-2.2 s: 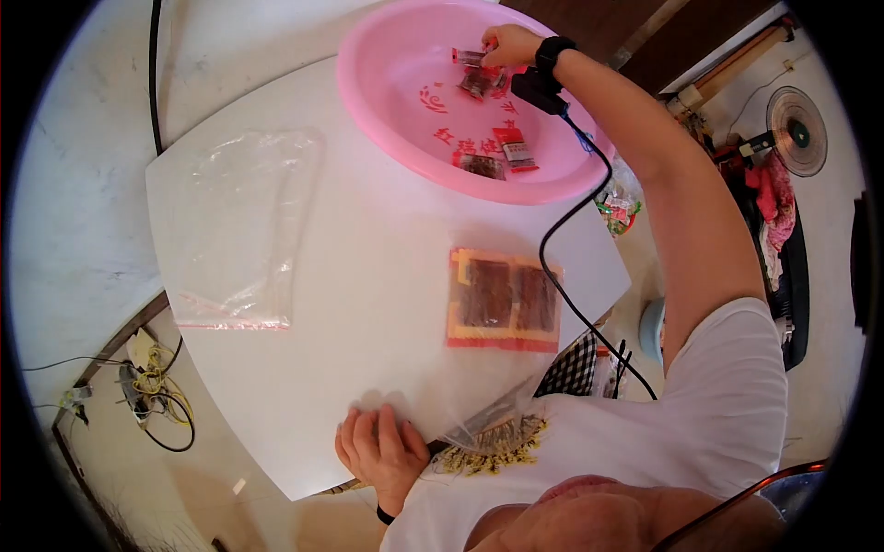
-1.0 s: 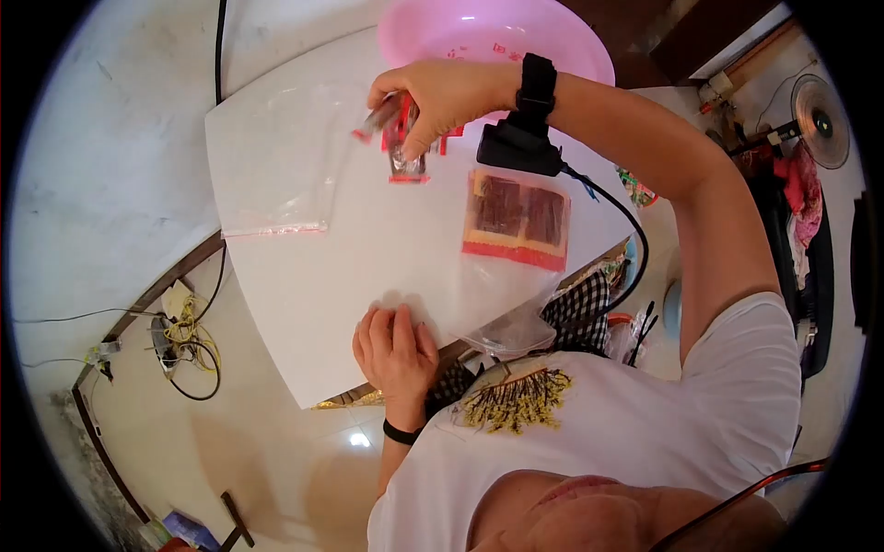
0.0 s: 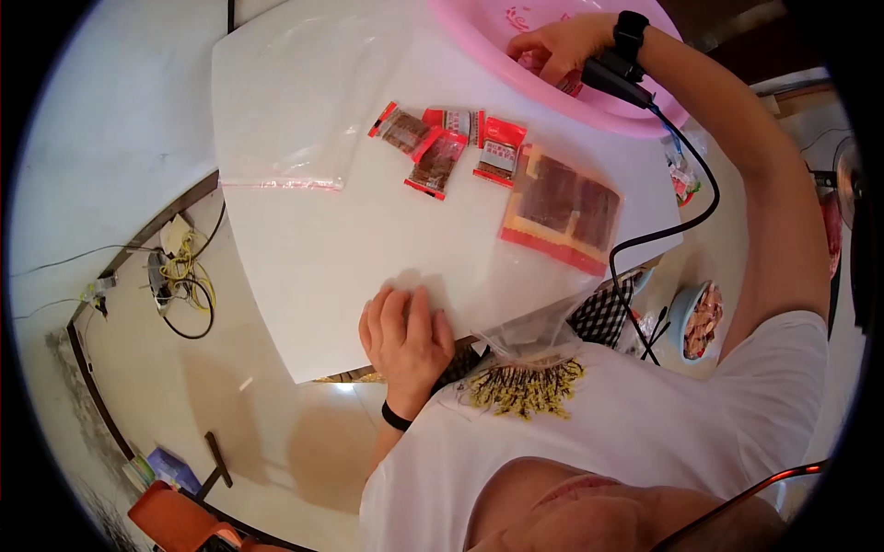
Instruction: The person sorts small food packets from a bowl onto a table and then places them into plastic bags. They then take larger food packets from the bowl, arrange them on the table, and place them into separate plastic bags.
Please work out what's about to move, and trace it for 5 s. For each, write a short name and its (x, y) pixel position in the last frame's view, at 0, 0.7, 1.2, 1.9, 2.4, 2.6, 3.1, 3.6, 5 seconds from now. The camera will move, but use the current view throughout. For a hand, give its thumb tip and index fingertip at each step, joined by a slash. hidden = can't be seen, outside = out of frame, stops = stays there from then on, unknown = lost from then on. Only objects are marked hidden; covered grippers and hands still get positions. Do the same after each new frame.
small red snack packet: (435, 164) (435, 164) (435, 164) (435, 164) (435, 164) (435, 164) (435, 164) (435, 164) (459, 185)
small red snack packet: (533, 61) (480, 18) (404, 91) stops
small red snack packet: (564, 79) (521, 63) (450, 148) (450, 148) (450, 148) (450, 148) (462, 142) (400, 148) (454, 175)
left hand: (431, 314)/(422, 288) (433, 314)/(422, 296) (432, 335)/(424, 315) (344, 443)/(340, 413) (477, 308)/(485, 289) (493, 337)/(490, 314) (450, 173)/(477, 138) (431, 170)/(398, 147) (485, 210)/(445, 189)
right hand: (540, 94)/(513, 73) (501, 42)/(472, 23) (621, 269)/(625, 247) (566, 341)/(582, 336) (571, 351)/(587, 356) (570, 365)/(580, 365) (575, 361)/(581, 359) (574, 362)/(582, 359) (562, 378)/(569, 373)

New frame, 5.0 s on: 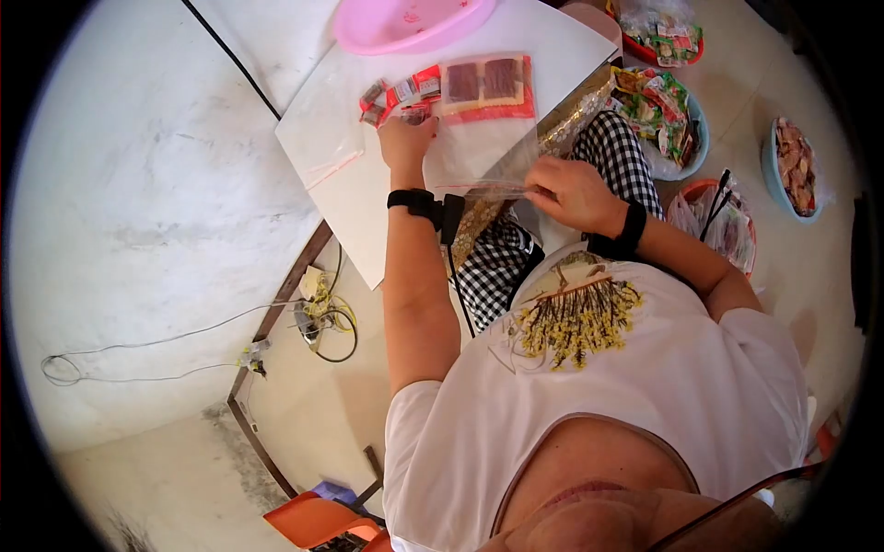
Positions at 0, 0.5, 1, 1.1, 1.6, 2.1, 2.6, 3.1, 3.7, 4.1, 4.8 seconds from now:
small red snack packet: (416, 119) (411, 125) (415, 156) (416, 157) (416, 162) (422, 217) (468, 150) (458, 134) (462, 137) (469, 133) (465, 130)
small red snack packet: (412, 116) (409, 123) (414, 152) (415, 153) (417, 158) (423, 212) (469, 149) (459, 133) stops
left hand: (435, 121)/(412, 127) (419, 136)/(400, 132) (421, 156)/(398, 157) (418, 156)/(401, 159) (419, 171)/(409, 169) (425, 214)/(429, 207) (465, 145)/(472, 140) (464, 125)/(463, 118) (478, 138)/(470, 123) (475, 141)/(463, 117) (475, 154)/(474, 141)
right hand: (533, 196)/(537, 189) (535, 198)/(538, 193) (530, 201)/(535, 193) (528, 201)/(534, 189) (519, 196)/(524, 176) (508, 170)/(517, 163) (500, 177)/(507, 171) (502, 186)/(509, 178) (505, 188)/(510, 181) (505, 186)/(509, 180) (502, 181)/(510, 176)

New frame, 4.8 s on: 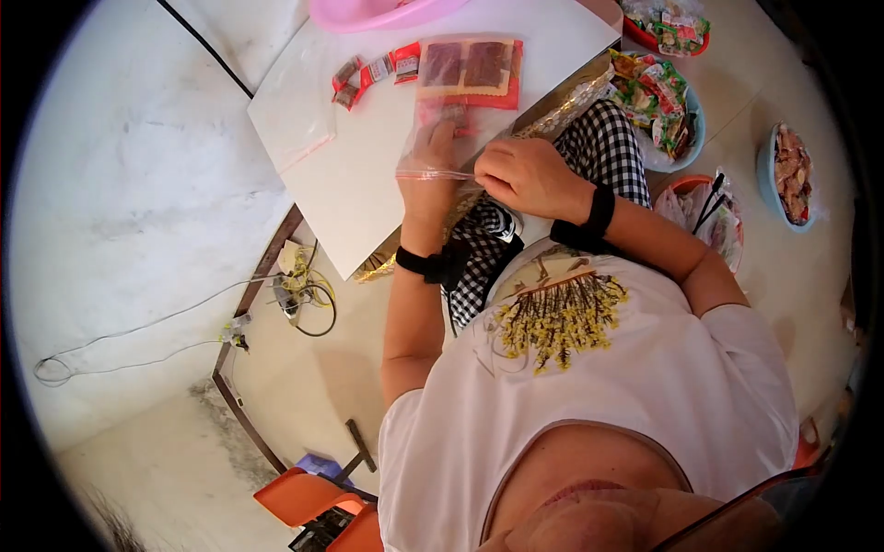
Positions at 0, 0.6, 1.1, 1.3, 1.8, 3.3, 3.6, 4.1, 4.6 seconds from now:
small red snack packet: (347, 95) (347, 95) (347, 95) (347, 95) (347, 95) (347, 95) (347, 95) (362, 104) (430, 193)
small red snack packet: (345, 72) (345, 72) (345, 72) (345, 72) (345, 72) (312, 74) (339, 95) (349, 94) (430, 187)
left hand: (454, 143)/(454, 130) (445, 125)/(440, 115) (459, 130)/(450, 106) (456, 133)/(448, 108) (454, 148)/(447, 128) (312, 71)/(315, 78) (346, 91)/(343, 104) (358, 91)/(353, 94) (424, 200)/(410, 178)

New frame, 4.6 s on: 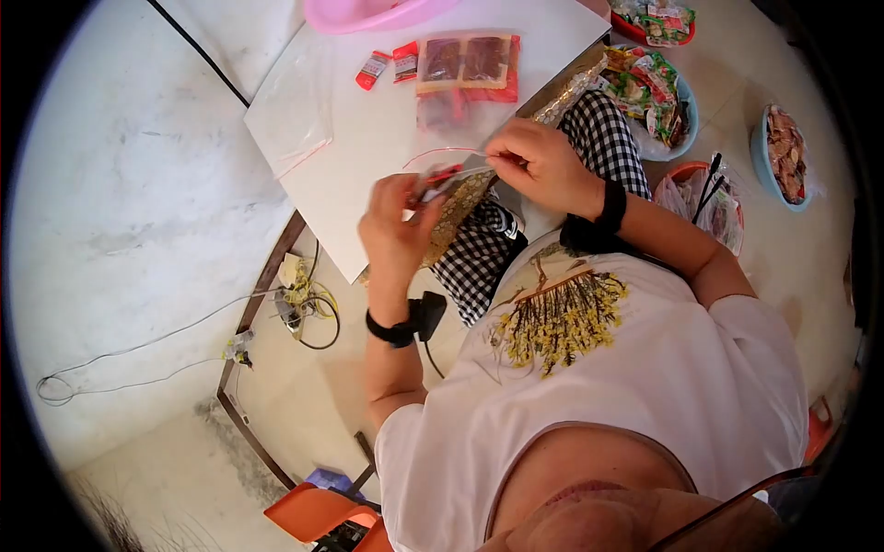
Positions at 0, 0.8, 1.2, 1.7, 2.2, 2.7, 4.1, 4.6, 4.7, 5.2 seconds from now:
small red snack packet: (373, 69) (373, 69) (373, 69) (373, 69) (373, 69) (373, 69) (431, 109) (430, 101) stops
small red snack packet: (435, 186) (495, 118) (499, 114) (488, 109) stops
small red snack packet: (435, 181) (496, 118) (499, 114) (488, 109) stops
left hand: (429, 195)/(414, 173) (479, 141)/(481, 115) (488, 136)/(485, 129) (488, 137)/(485, 121) (360, 138)/(361, 133) (373, 79)/(361, 78) (443, 112)/(442, 97) (445, 131)/(452, 127) (455, 155)/(465, 153) (392, 72)/(383, 76)

